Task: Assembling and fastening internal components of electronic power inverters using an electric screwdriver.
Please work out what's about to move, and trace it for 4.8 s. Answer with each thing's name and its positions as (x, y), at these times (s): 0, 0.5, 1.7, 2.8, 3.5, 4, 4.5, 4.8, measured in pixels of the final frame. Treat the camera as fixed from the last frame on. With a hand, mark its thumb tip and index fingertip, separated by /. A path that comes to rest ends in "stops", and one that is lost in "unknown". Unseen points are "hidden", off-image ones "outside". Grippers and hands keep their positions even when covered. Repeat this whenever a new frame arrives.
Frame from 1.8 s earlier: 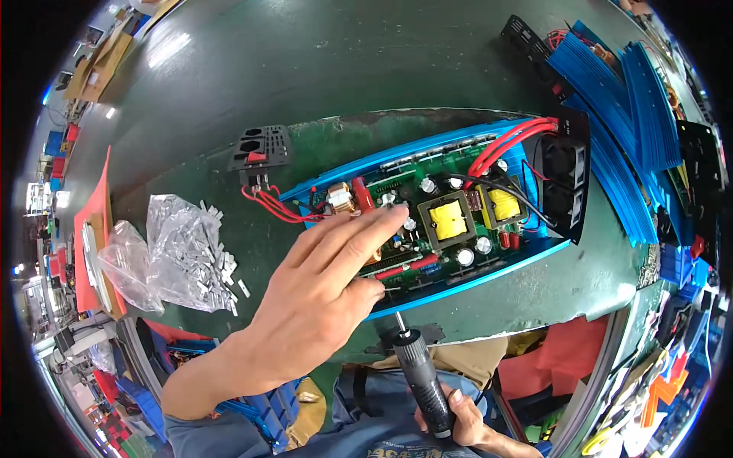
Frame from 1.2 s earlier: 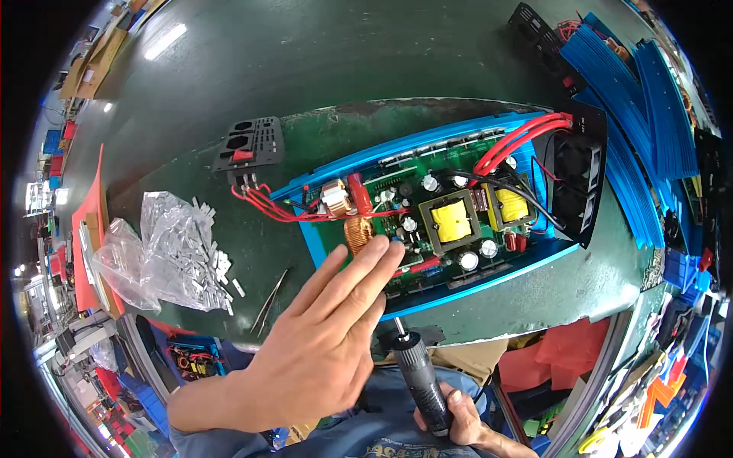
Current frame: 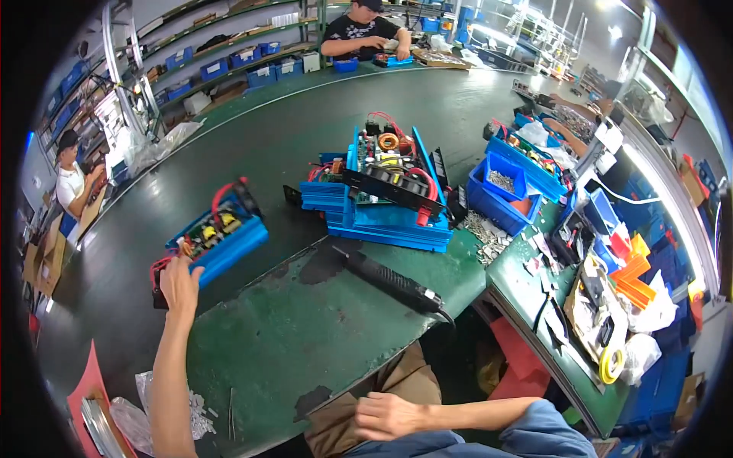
blue power inverter with open circuit board: (214, 237) (107, 302) stops
blue power inverter with open circuit board: (389, 169) (389, 169) (364, 143) (283, 330) (282, 348) (274, 346) (280, 347) (268, 345)
left hand: (197, 272)/(187, 264) (306, 169)/(295, 174) (316, 159)/(301, 177) (241, 319)/(248, 309) (235, 340)/(241, 327) (234, 330)/(237, 317) (191, 390)/(211, 392) (210, 386)/(224, 377)
right hand: (358, 421)/(356, 412) (343, 421)/(348, 426) (387, 395)/(387, 399) (385, 316)/(381, 310) (345, 291)/(340, 276) (368, 294)/(365, 279) (327, 379)/(309, 366) (328, 375)/(309, 367)

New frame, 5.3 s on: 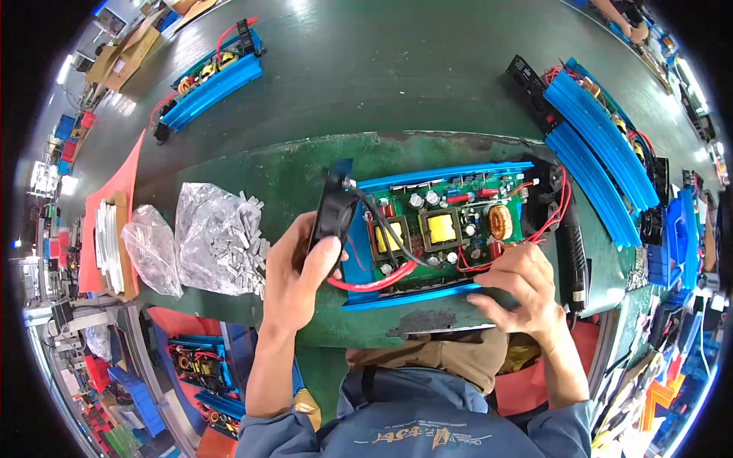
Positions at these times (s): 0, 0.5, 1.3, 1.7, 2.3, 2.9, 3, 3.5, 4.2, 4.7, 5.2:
metal tweezers: hidden hidden hidden hidden hidden hidden hidden (265, 286) hidden hidden (357, 312)
left hand: (330, 239)/(335, 226) (360, 258)/(326, 202) (333, 280)/(297, 229) (357, 234)/(344, 189) (263, 259)/(260, 239) (293, 280)/(284, 267) (277, 274)/(268, 260) (269, 288)/(272, 283) (255, 303)/(257, 286) (236, 287)/(240, 273) (342, 312)/(347, 297)
right hand: (472, 287)/(478, 274) (454, 252)/(452, 235) (375, 237)/(364, 234) (447, 235)/(450, 209) (454, 306)/(462, 282) (464, 307)/(459, 284) (476, 341)/(479, 320) (349, 387)/(321, 381) (225, 253)/(226, 249) (245, 306)/(244, 293) (442, 335)/(435, 318)

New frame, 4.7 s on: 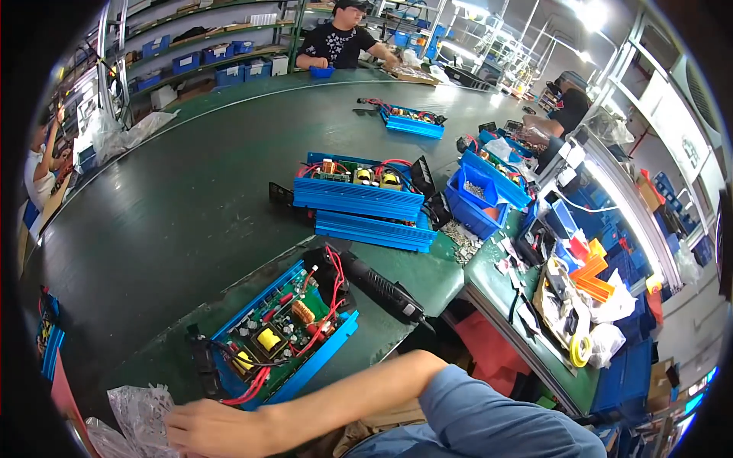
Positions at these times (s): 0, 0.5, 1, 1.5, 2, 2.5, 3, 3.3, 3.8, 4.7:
black electric screwdriver: (383, 289) (383, 289) (383, 289) (383, 289) (372, 294) (354, 420) (342, 415) (348, 420) (371, 418) (357, 433)
metal tweezers: hidden (241, 416) (272, 391) (284, 391) (255, 391) (249, 376) (246, 376) (245, 384) (279, 389) hidden
small metal clamp strip: hidden hidden (326, 376) (328, 378) (284, 370) (274, 363) (269, 364) (279, 364) (296, 363) hidden
left hand: outside/(182, 449) (235, 420)/(235, 412) (281, 392)/(274, 382) (296, 391)/(287, 383) (265, 385)/(262, 381) (258, 370)/(250, 362) (254, 370)/(246, 361) (258, 378)/(253, 371) (284, 380)/(280, 372) (225, 435)/(226, 437)
right hand: (193, 456)/(185, 446) (323, 404)/(311, 398) (335, 377)/(327, 370) (338, 377)/(328, 368) (388, 320)/(395, 286) (380, 445)/(370, 417) (369, 435)/(360, 411) (380, 407)/(363, 436) (394, 406)/(378, 436) (380, 442)/(373, 444)

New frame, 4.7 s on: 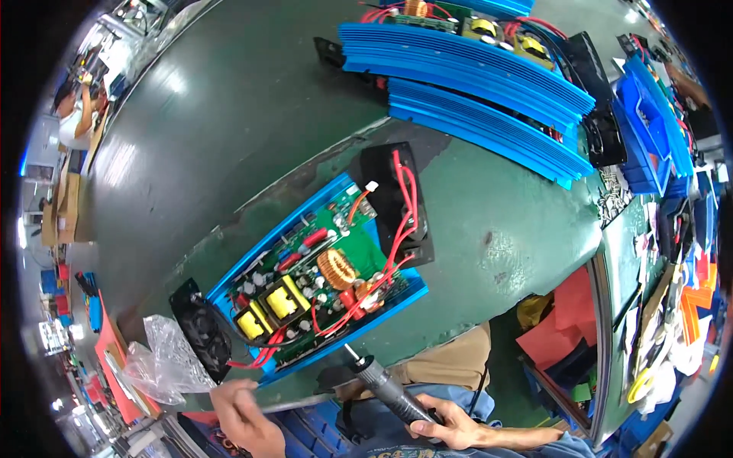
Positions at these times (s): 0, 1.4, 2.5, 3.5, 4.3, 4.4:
blue power inverter with open circuit board: (498, 5) (498, 5) (498, 5) (498, 5) (344, 8) (336, 11)
black electric screwdriver: (393, 395) (413, 397) (461, 380) (541, 245) stops
metal tweezers: hidden (332, 389) (327, 244) hidden hidden hidden
left hand: (233, 396)/(237, 393) (333, 367)/(319, 346) (318, 224)/(317, 195) (322, 408)/(308, 400) (352, 394)/(330, 383) (350, 397)/(327, 385)
right hand: (407, 425)/(402, 414) (421, 431)/(417, 416) (477, 395)/(453, 388) (554, 141)/(558, 98) (356, 26)/(351, 5) (351, 28)/(344, 8)

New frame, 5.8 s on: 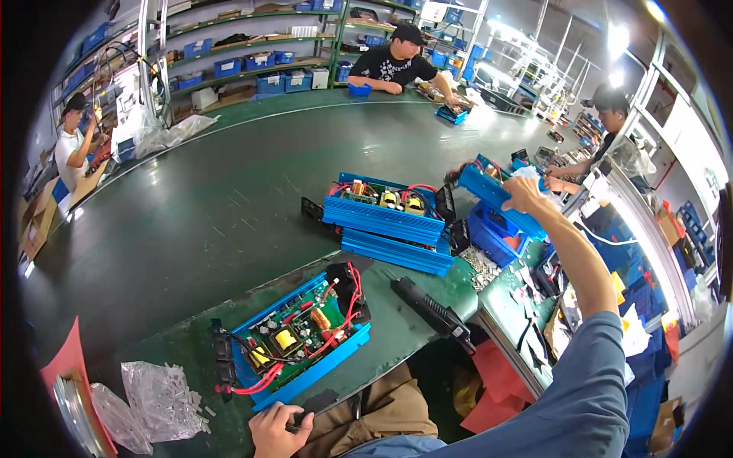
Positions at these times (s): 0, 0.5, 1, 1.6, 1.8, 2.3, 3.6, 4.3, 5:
metal tweezers: (291, 426) (289, 426) (227, 430) (169, 424) (172, 446) hidden hidden (222, 432) (222, 432)
small metal clamp strip: hidden hidden hidden hidden hidden hidden (267, 392) (291, 372) (288, 375)
left hand: (308, 417)/(296, 417) (306, 413)/(295, 415) (304, 421)/(294, 421) (171, 416)/(164, 411) (177, 426)/(171, 417) (205, 430)/(201, 420) (261, 400)/(259, 396) (290, 382)/(284, 379) (283, 380)/(282, 369)
right hand: (501, 209)/(505, 194) (495, 220)/(498, 204) (463, 250)/(459, 235) (367, 340)/(356, 329) (364, 360)/(357, 347) (365, 386)/(358, 375) (322, 337)/(326, 332) (306, 350)/(313, 338) (390, 308)/(394, 293)

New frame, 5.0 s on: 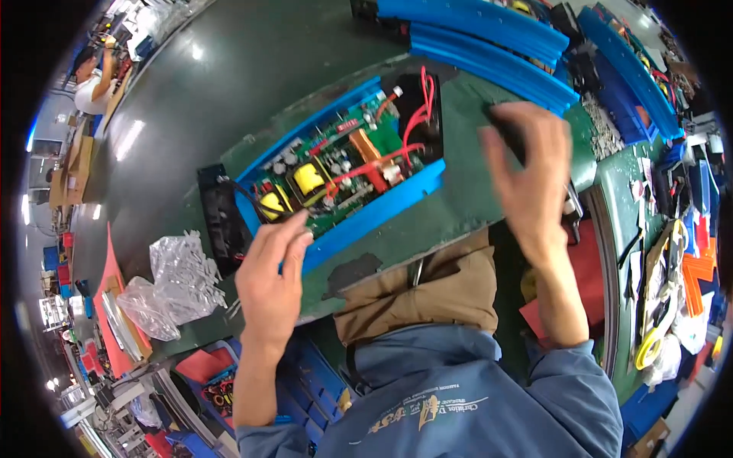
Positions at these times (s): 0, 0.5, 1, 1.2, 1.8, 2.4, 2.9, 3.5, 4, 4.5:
black electric screwdriver: (521, 149) (524, 219) (382, 306) (377, 302) (393, 319) (407, 324) (429, 314) (446, 301) (387, 306) (378, 304)
small metal clamp strip: hidden hidden hidden hidden hidden hidden hidden hidden (201, 240) (307, 233)
left hand: (303, 237)/(301, 220) (298, 221)/(297, 213) (297, 220)/(297, 215) (297, 220)/(299, 215) (311, 236)/(309, 227) (307, 243)/(318, 234) (310, 244)/(320, 231) (211, 270)/(204, 258) (194, 252)/(194, 247) (288, 244)/(287, 234)
right hand: (482, 140)/(493, 116) (518, 247)/(530, 213) (392, 343)/(404, 309) (386, 342)/(399, 311) (423, 312)/(394, 347) (430, 318)/(396, 334) (453, 302)/(413, 327) (437, 333)/(444, 310) (421, 328)/(408, 306) (409, 322)/(397, 306)

